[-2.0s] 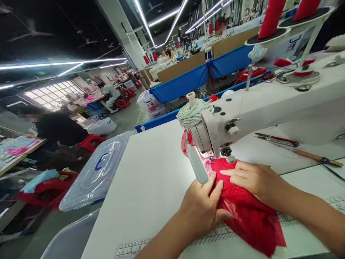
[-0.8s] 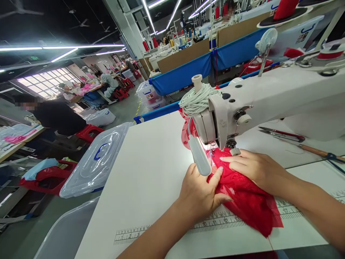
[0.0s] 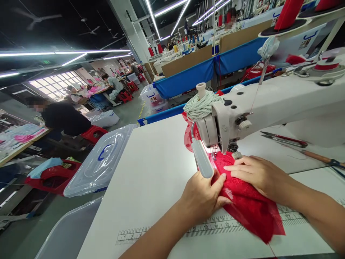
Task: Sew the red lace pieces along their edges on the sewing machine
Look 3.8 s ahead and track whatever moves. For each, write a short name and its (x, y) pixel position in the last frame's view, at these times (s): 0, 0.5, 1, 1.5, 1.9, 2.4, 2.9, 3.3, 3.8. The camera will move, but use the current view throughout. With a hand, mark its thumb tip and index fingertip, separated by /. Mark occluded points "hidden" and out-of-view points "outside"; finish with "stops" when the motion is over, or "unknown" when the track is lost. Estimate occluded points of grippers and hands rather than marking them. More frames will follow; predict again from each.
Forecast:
left hand: (238, 205)/(224, 176) (240, 210)/(224, 174) (233, 197)/(220, 167) (230, 192)/(220, 174) (237, 208)/(221, 173) (237, 204)/(221, 170) (232, 195)/(218, 166) (223, 206)/(220, 180) (218, 203)/(213, 210)
right hand: (242, 174)/(228, 177) (242, 172)/(228, 176) (239, 168)/(226, 170) (243, 170)/(228, 174) (243, 170)/(230, 174) (241, 168)/(228, 171) (238, 167)/(229, 169) (249, 166)/(229, 164) (263, 193)/(246, 192)

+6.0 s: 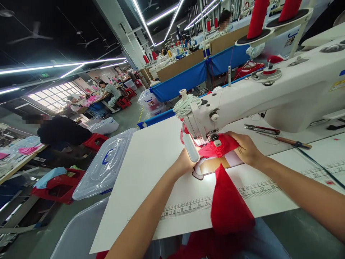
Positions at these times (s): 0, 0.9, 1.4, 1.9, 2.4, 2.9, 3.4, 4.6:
left hand: (204, 157)/(193, 158) (195, 156)/(198, 160) (203, 164)/(209, 167) (218, 188)/(210, 164) (220, 189)/(211, 162) (219, 183)/(210, 161) (218, 181)/(210, 158) (227, 189)/(211, 164)

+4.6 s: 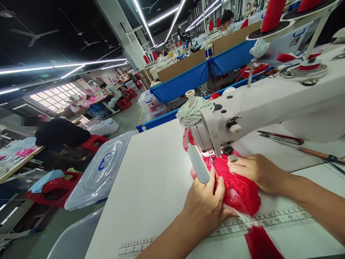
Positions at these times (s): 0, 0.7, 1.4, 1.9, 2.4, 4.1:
left hand: (247, 218)/(221, 179) (238, 205)/(218, 174) (210, 176)/(213, 181) (221, 174)/(211, 174) unknown
right hand: (236, 170)/(238, 178) (235, 165)/(239, 176) (231, 174)/(231, 181) (233, 167)/(237, 174) (238, 164)/(239, 174) (245, 171)/(228, 175)

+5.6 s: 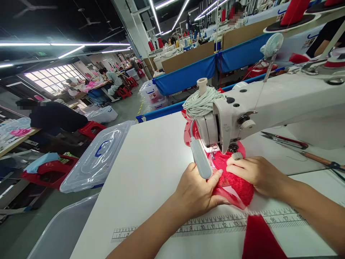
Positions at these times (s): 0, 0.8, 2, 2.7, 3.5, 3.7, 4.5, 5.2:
left hand: (232, 204)/(220, 171) (235, 208)/(219, 174) (239, 206)/(220, 171) (241, 207)/(221, 177) (235, 205)/(218, 171) (236, 204)/(217, 171) (228, 197)/(216, 166) (207, 164)/(215, 168)
right hand: (238, 168)/(235, 177) (234, 166)/(235, 175) (237, 164)/(236, 173) (244, 164)/(235, 173) (244, 165)/(236, 173) (243, 165)/(237, 173) (246, 166)/(234, 170) (227, 165)/(235, 176)

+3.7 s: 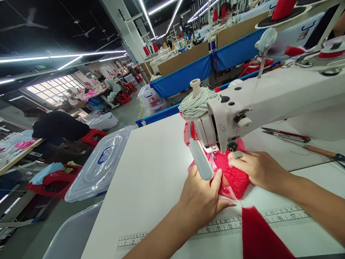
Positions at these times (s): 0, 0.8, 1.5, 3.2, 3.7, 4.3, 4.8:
left hand: (240, 205)/(219, 171) (232, 197)/(218, 166) (208, 164)/(217, 168) (220, 179)/(222, 182) (253, 221)/(225, 176) (247, 207)/(223, 174) (241, 202)/(220, 171)
right hand: (245, 163)/(240, 172) (248, 164)/(236, 168) (229, 165)/(237, 175) (248, 174)/(239, 180) (249, 175)/(241, 182) (249, 172)/(240, 178) (246, 168)/(236, 174)

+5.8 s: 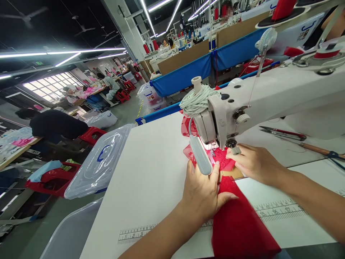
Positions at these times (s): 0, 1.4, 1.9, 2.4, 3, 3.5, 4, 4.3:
left hand: (242, 198)/(217, 163) (245, 201)/(218, 161) (253, 211)/(223, 166) (252, 207)/(223, 163) (242, 195)/(220, 162) (199, 142)/(198, 139) (200, 136)/(197, 130) (201, 169)/(200, 168)
right hand: (239, 156)/(232, 162) (234, 164)/(224, 166) (232, 165)/(225, 168) (232, 162)/(228, 169) (232, 161)/(228, 168) (236, 153)/(226, 157) (240, 149)/(231, 146) (240, 161)/(237, 166)

